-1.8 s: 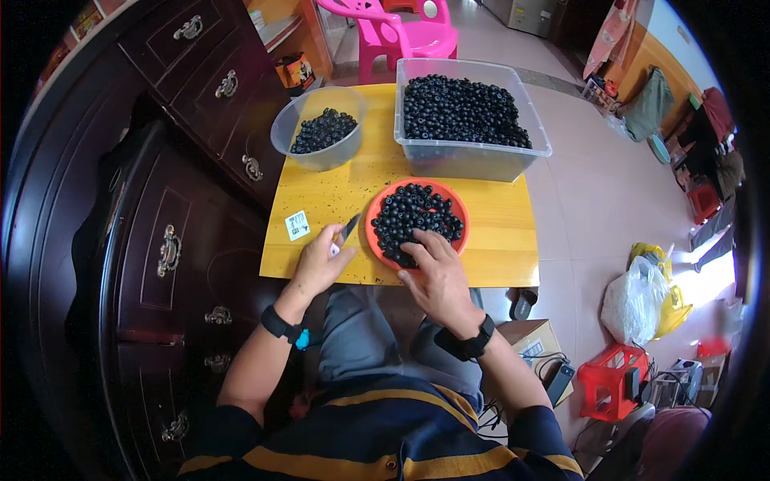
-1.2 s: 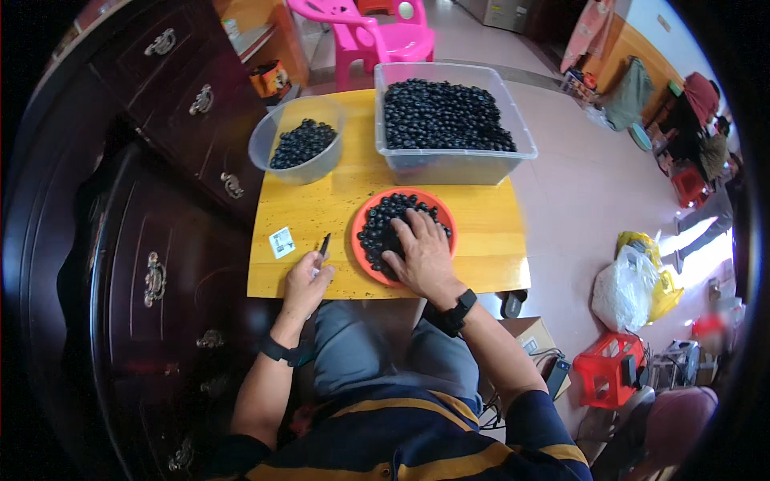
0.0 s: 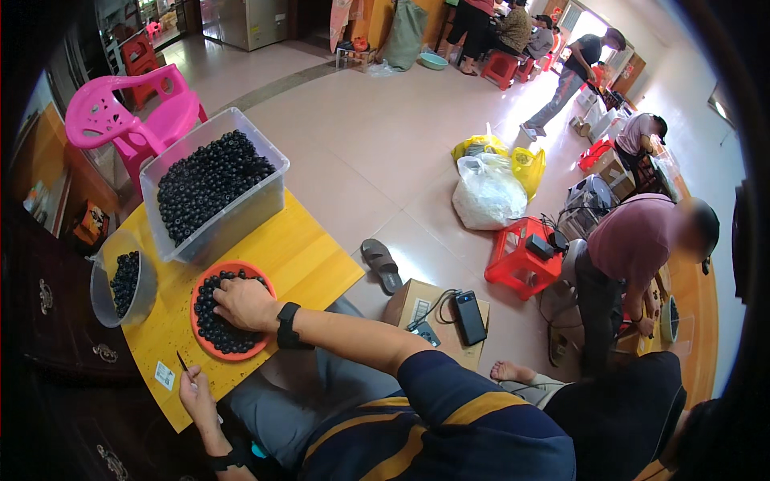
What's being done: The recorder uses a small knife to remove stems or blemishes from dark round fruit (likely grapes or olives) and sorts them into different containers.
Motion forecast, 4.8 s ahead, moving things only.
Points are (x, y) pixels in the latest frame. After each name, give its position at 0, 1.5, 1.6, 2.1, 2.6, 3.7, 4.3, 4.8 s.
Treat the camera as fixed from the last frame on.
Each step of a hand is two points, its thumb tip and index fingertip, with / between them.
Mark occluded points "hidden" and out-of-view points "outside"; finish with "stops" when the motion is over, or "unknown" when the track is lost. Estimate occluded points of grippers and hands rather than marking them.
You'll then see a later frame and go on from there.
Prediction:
small knife: (184, 367) (181, 371) (183, 371) (191, 371) (194, 370) (197, 379) (235, 374) (247, 374)
handful of dark round fruit: hidden hidden hidden (234, 289) (254, 325) (256, 326) (272, 370) (282, 375)
left hand: (198, 373)/(197, 370) (198, 376)/(197, 372) (198, 377)/(198, 375) (207, 376)/(207, 375) (209, 374)/(206, 374) (206, 380)/(211, 392) (253, 378)/(241, 380) (262, 377)/(252, 374)
right hand: (219, 312)/(224, 299) (214, 316)/(217, 303) (217, 315)/(220, 306) (224, 270)/(225, 285) (246, 304)/(232, 311) (246, 308)/(234, 313) (250, 351)/(245, 358) (260, 361)/(263, 366)

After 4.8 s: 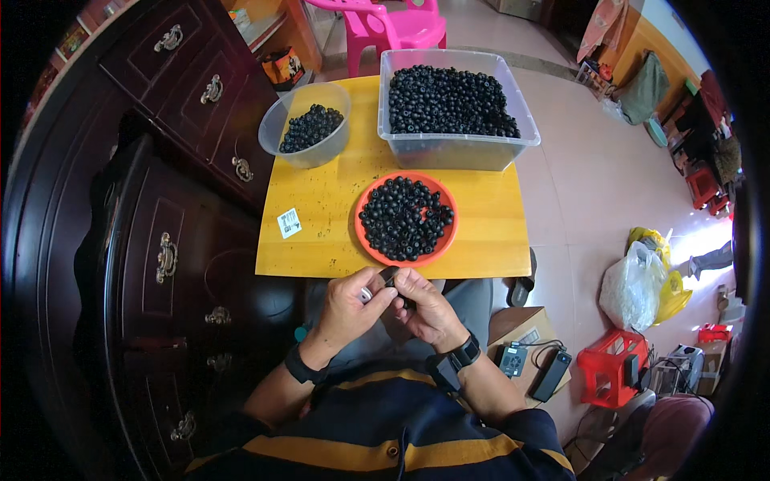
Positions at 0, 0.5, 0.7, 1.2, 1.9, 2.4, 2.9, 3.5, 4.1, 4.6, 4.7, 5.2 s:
small knife: (381, 278) (391, 299) (384, 282) (393, 286) (393, 290) (393, 288) (396, 291) (391, 285) (379, 262) (397, 317) stops
handful of dark round fruit: (408, 302) (414, 303) (415, 305) (415, 310) (414, 311) (414, 311) (415, 311) (407, 312) (402, 315) (411, 324) (409, 322) (403, 323)
dark round fruit: (390, 280) (399, 282) (400, 285) (398, 296) (397, 296) (397, 296) hidden hidden hidden hidden hidden hidden
left hand: (393, 290)/(386, 281) (392, 296)/(393, 288) (399, 295)/(386, 286) (408, 304)/(385, 294) (403, 303)/(384, 298) (407, 304)/(383, 297) (406, 302)/(383, 301) (393, 298)/(380, 291) (380, 279)/(374, 259) (397, 325)/(391, 313) (397, 323)/(393, 312) (391, 323)/(394, 308)
right hand: (400, 276)/(399, 281) (411, 275)/(406, 280) (413, 276)/(406, 282) (407, 284)/(403, 284) (406, 287)/(402, 286) (406, 286)/(401, 287) (405, 286)/(403, 287) (404, 285)/(397, 291) (412, 285)/(384, 286) (408, 295)/(385, 295) (410, 294)/(386, 294) (404, 301)/(383, 295)

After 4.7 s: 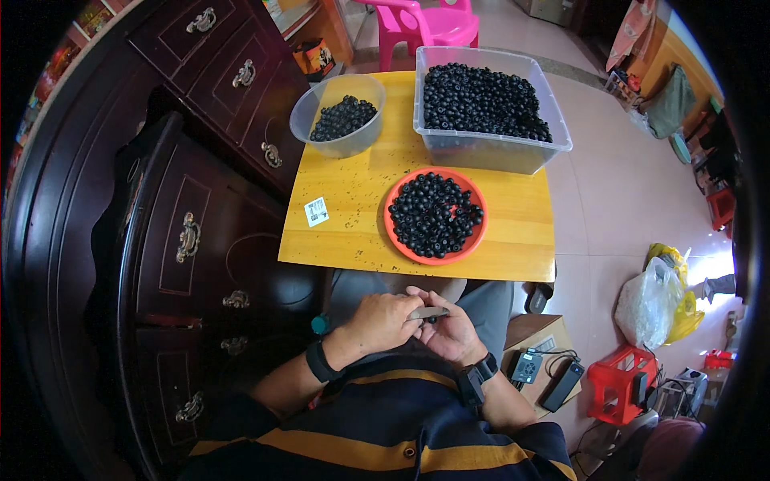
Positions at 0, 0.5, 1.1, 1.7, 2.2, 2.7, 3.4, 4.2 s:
small knife: (421, 313) (420, 312) (411, 310) (381, 308) (412, 309) (435, 293) (459, 279) (425, 280)
handful of dark round fruit: (431, 320) (425, 321) (421, 333) (410, 336) (426, 328) (458, 316) (473, 307) (441, 311)
dark round fruit: hidden hidden hidden (396, 320) (423, 308) (449, 295) (460, 286) (426, 289)
left hand: (419, 320)/(416, 309) (413, 319)/(418, 305) (411, 322)/(405, 308) (395, 325)/(394, 314) (415, 317)/(412, 303) (445, 307)/(430, 297) (470, 296)/(448, 285) (438, 299)/(416, 286)
right hand: (434, 292)/(410, 290) (428, 298)/(408, 291) (422, 313)/(416, 310) (409, 312)/(393, 309) (424, 304)/(414, 301) (462, 291)/(453, 290) (473, 281)/(467, 281) (439, 287)/(436, 284)

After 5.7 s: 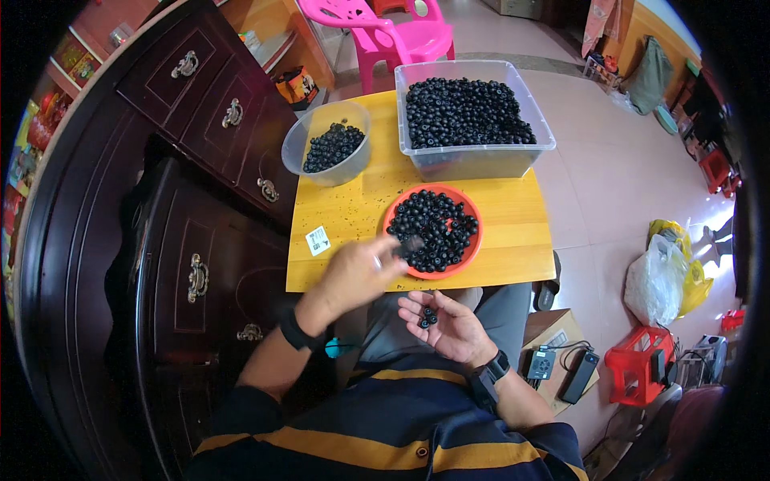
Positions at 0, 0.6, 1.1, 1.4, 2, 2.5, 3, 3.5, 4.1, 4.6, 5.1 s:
small knife: (404, 248) (432, 317) (427, 300) (425, 304) (427, 302) (424, 302) (409, 287) (428, 300) (433, 300) (425, 298) (401, 245)
handful of dark round fruit: (427, 317) (432, 327) (433, 323) (434, 323) (433, 324) (435, 327) (440, 323) (442, 323) (443, 324) (443, 321) (431, 330)
left hand: (399, 266)/(395, 245) (430, 320)/(421, 313) (428, 310)/(423, 299) (429, 312)/(425, 301) (429, 313)/(424, 300) (431, 316)/(424, 302) (427, 303)/(430, 301) (441, 318)/(423, 303) (444, 317)/(423, 305) (439, 314)/(427, 297) (397, 255)/(386, 253)
right hand: (438, 292)/(416, 295) (440, 296)/(418, 300) (439, 301)/(429, 298) (438, 301)/(428, 298) (438, 301)/(428, 299) (441, 303)/(429, 303) (445, 300)/(433, 298) (448, 299)/(438, 297) (445, 302)/(435, 296) (445, 298)/(439, 296) (436, 304)/(424, 307)

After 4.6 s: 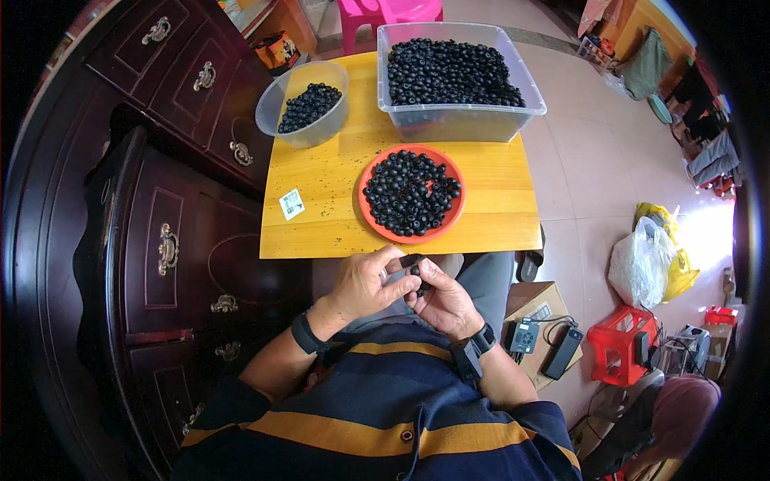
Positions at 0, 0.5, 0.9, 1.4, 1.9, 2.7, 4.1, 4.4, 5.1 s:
small knife: (403, 263) (378, 207) (380, 220) (416, 288) (408, 268) (396, 261) (407, 266) stops
left hand: (418, 280)/(406, 263) (373, 218)/(362, 215) (381, 238)/(371, 232) (413, 296)/(409, 284) (409, 279)/(407, 266) (408, 272)/(407, 268) (419, 283)/(398, 270) stops
right hand: (425, 264)/(419, 262) (415, 270)/(403, 273) (418, 266)/(404, 266) (421, 264)/(402, 260) (423, 270)/(409, 266) (419, 273)/(405, 262) (422, 270)/(416, 267) stops

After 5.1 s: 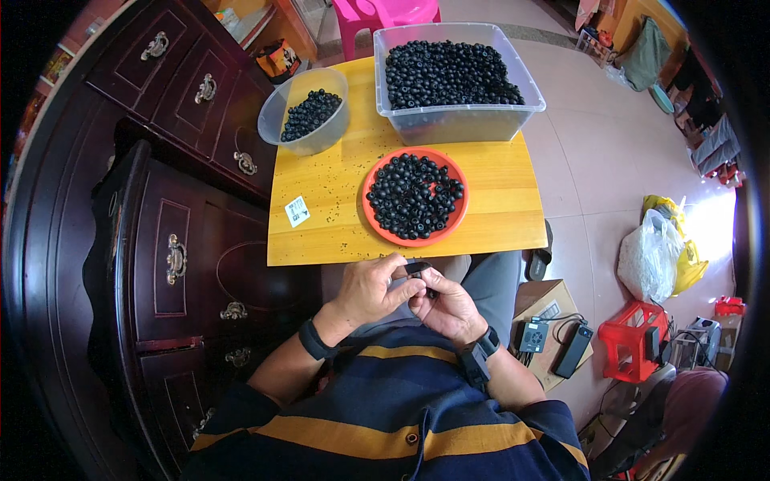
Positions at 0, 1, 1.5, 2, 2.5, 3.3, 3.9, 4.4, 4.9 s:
small knife: (410, 268) (378, 217) (422, 292) (412, 270) (405, 264) (410, 266) (412, 264) (411, 267) (395, 262)
handful of dark round fruit: (431, 293) (417, 294) hidden hidden hidden (426, 269) hidden hidden hidden
left hand: (423, 283)/(401, 278) (384, 231)/(381, 221) (423, 299)/(416, 287) (413, 279)/(408, 271) (415, 278)/(406, 275) (422, 284)/(404, 268) (423, 280)/(405, 273) (421, 278)/(400, 277) (410, 270)/(399, 267)
right hand: (427, 271)/(420, 267) (425, 266)/(409, 270) (431, 264)/(405, 267) (423, 269)/(405, 271) (423, 271)/(409, 271) (438, 264)/(428, 264) (427, 266)/(421, 268) (421, 263)/(416, 262) (413, 259)/(406, 260)

